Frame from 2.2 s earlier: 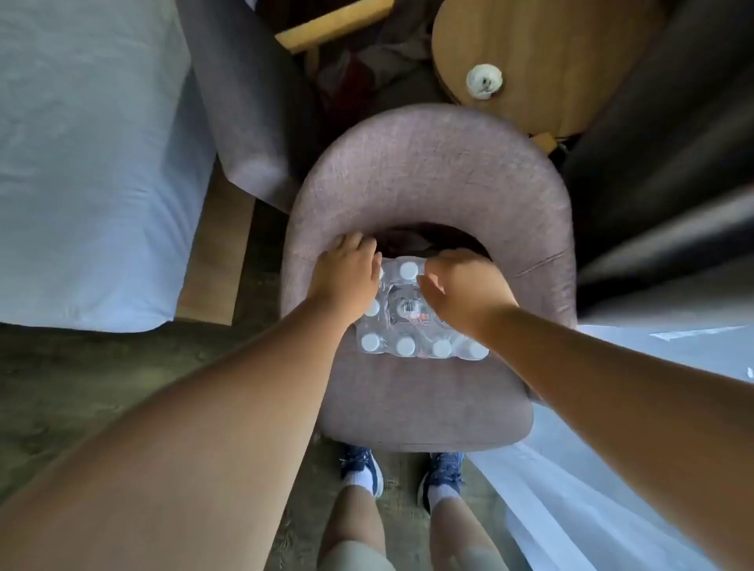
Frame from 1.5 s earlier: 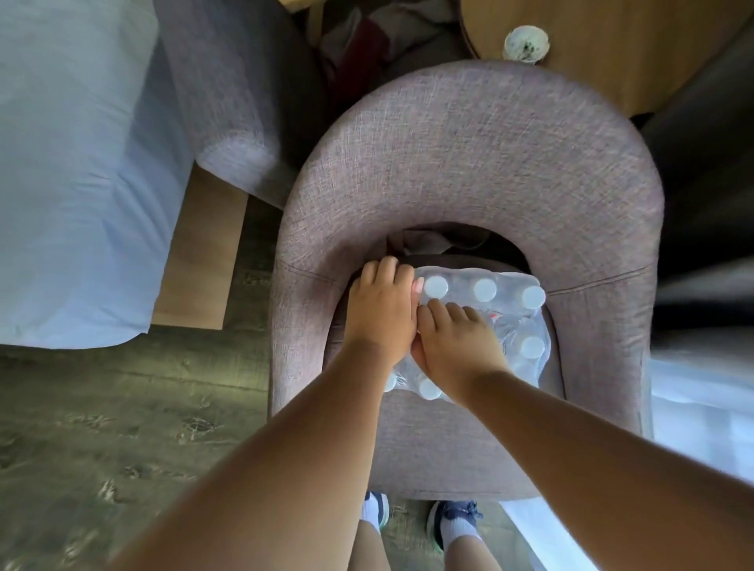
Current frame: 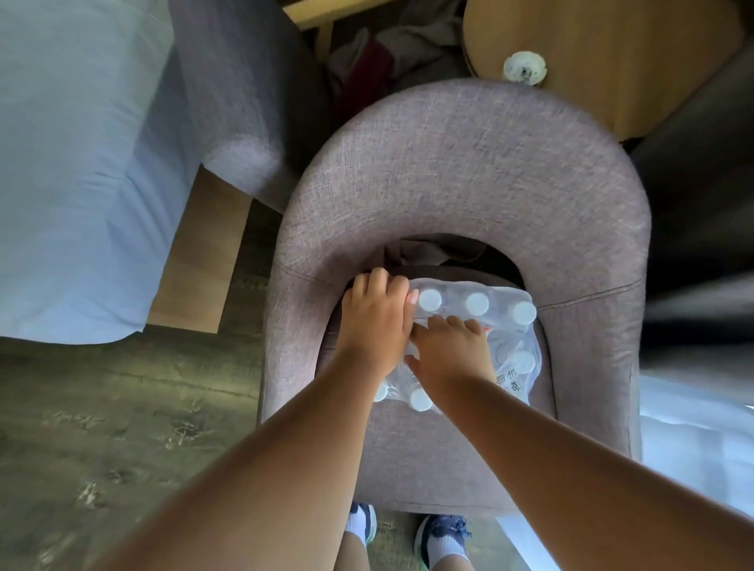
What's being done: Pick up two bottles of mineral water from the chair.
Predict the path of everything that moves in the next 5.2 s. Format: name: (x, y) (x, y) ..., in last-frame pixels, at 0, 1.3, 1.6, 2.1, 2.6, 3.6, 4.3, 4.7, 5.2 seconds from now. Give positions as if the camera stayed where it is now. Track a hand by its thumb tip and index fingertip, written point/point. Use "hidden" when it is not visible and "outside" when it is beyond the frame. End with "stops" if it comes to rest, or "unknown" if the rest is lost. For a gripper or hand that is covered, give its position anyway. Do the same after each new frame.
clear water bottle with red and white label: hidden (436, 297) (433, 281) (425, 275) (432, 277) (437, 282) (441, 288) (437, 285) (433, 270)
clear water bottle with red and white label: hidden (466, 357) (466, 357) (466, 357) (473, 336) (485, 298) (487, 307) (486, 305) (503, 283)
left hand: (404, 290)/(394, 298) (403, 325)/(408, 267) (463, 322)/(455, 258) (456, 316)/(445, 281) (461, 317)/(450, 284) (470, 319)/(451, 281) (473, 320)/(457, 284) (477, 314)/(462, 282) (486, 275)/(484, 271)
right hand: (408, 348)/(413, 327) (436, 225)/(451, 235) (424, 212)/(436, 216) (492, 246)/(510, 275) (472, 357)/(459, 327) (479, 210)/(472, 216) (480, 301)/(511, 294) (461, 303)/(467, 295) (484, 294)/(490, 275)

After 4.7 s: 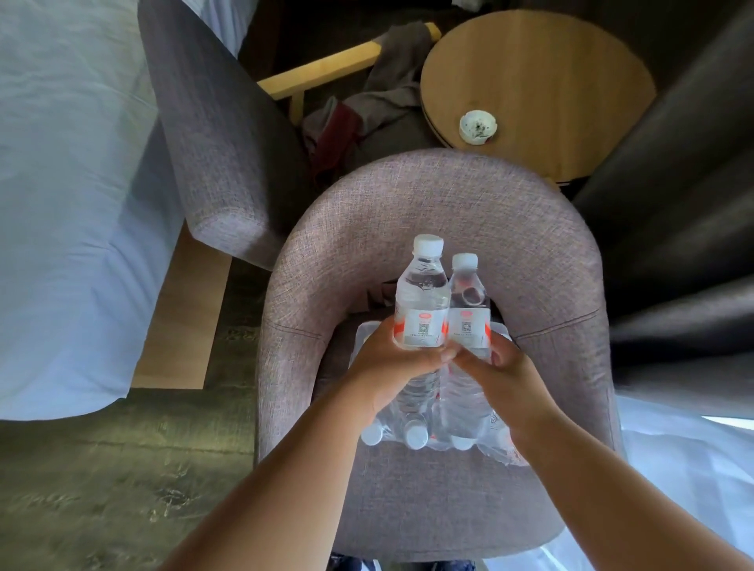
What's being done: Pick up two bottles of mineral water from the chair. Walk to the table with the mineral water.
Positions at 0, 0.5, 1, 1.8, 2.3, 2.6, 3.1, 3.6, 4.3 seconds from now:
clear water bottle with red and white label: (467, 344) (478, 327) hidden hidden hidden hidden hidden hidden hidden
left hand: (459, 355)/(442, 325) (461, 324)/(460, 318) unknown
right hand: (443, 345)/(448, 336) (462, 340)/(465, 322) unknown

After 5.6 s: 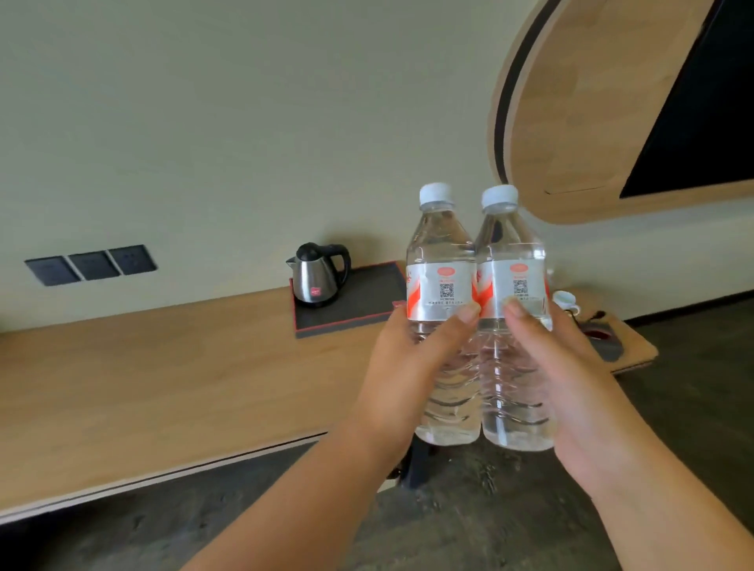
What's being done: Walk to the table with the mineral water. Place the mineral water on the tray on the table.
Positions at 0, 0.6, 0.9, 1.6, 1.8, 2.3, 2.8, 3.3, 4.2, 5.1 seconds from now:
clear water bottle with red and white label: (443, 316) (366, 225) (367, 236) (367, 299) (366, 308) (365, 306) (366, 296) (366, 300) (370, 300) (373, 268)
clear water bottle with red and white label: (512, 318) (398, 218) (401, 238) (389, 291) (389, 300) (390, 306) (387, 292) (386, 296) (386, 299) (394, 263)
left hand: (473, 315)/(472, 290) (376, 234)/(382, 223) (376, 258)/(376, 240) (373, 313)/(369, 298) (373, 320)/(367, 306) (372, 318)/(369, 311) (373, 293)/(359, 269) (369, 287)/(365, 279) (367, 290)/(365, 287) (374, 254)/(372, 248)
right hand: (506, 303)/(498, 276) (399, 230)/(386, 216) (400, 261)/(391, 241) (389, 311)/(380, 293) (392, 319)/(381, 300) (391, 323)/(382, 306) (383, 295)/(382, 273) (388, 285)/(387, 282) (390, 287)/(383, 287) (395, 248)/(403, 248)

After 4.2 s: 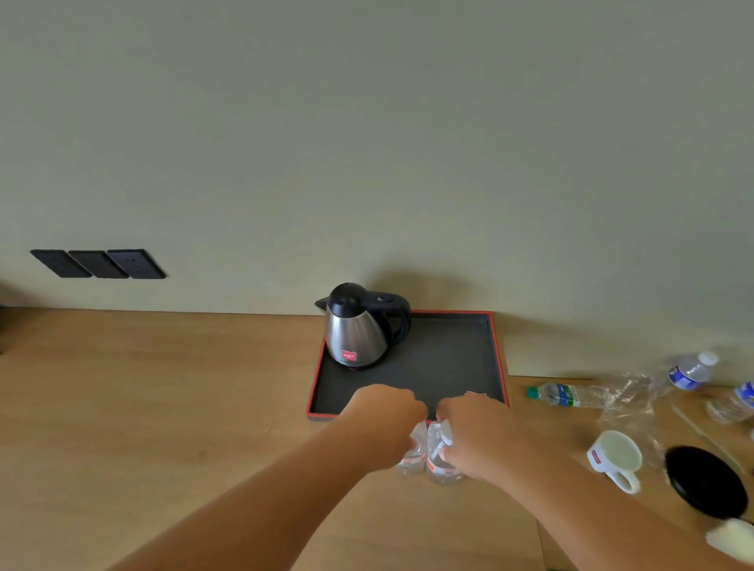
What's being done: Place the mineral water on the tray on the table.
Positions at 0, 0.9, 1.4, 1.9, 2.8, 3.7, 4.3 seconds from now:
clear water bottle with red and white label: (412, 447) (427, 401) (450, 305) (452, 293) stops
clear water bottle with red and white label: (443, 451) (471, 403) (483, 304) stops
left hand: (410, 430)/(411, 413) (438, 372)/(437, 354) (455, 281)/(450, 273) (455, 273)/(454, 266) (450, 270)/(465, 265) (457, 273)/(458, 265) (451, 269)/(457, 262)
right hand: (453, 442)/(443, 427) (481, 381)/(499, 381) (486, 281)/(486, 278) (480, 270)/(485, 271) (476, 259)/(492, 260) (497, 271)/(493, 277) (492, 273)/(486, 272)

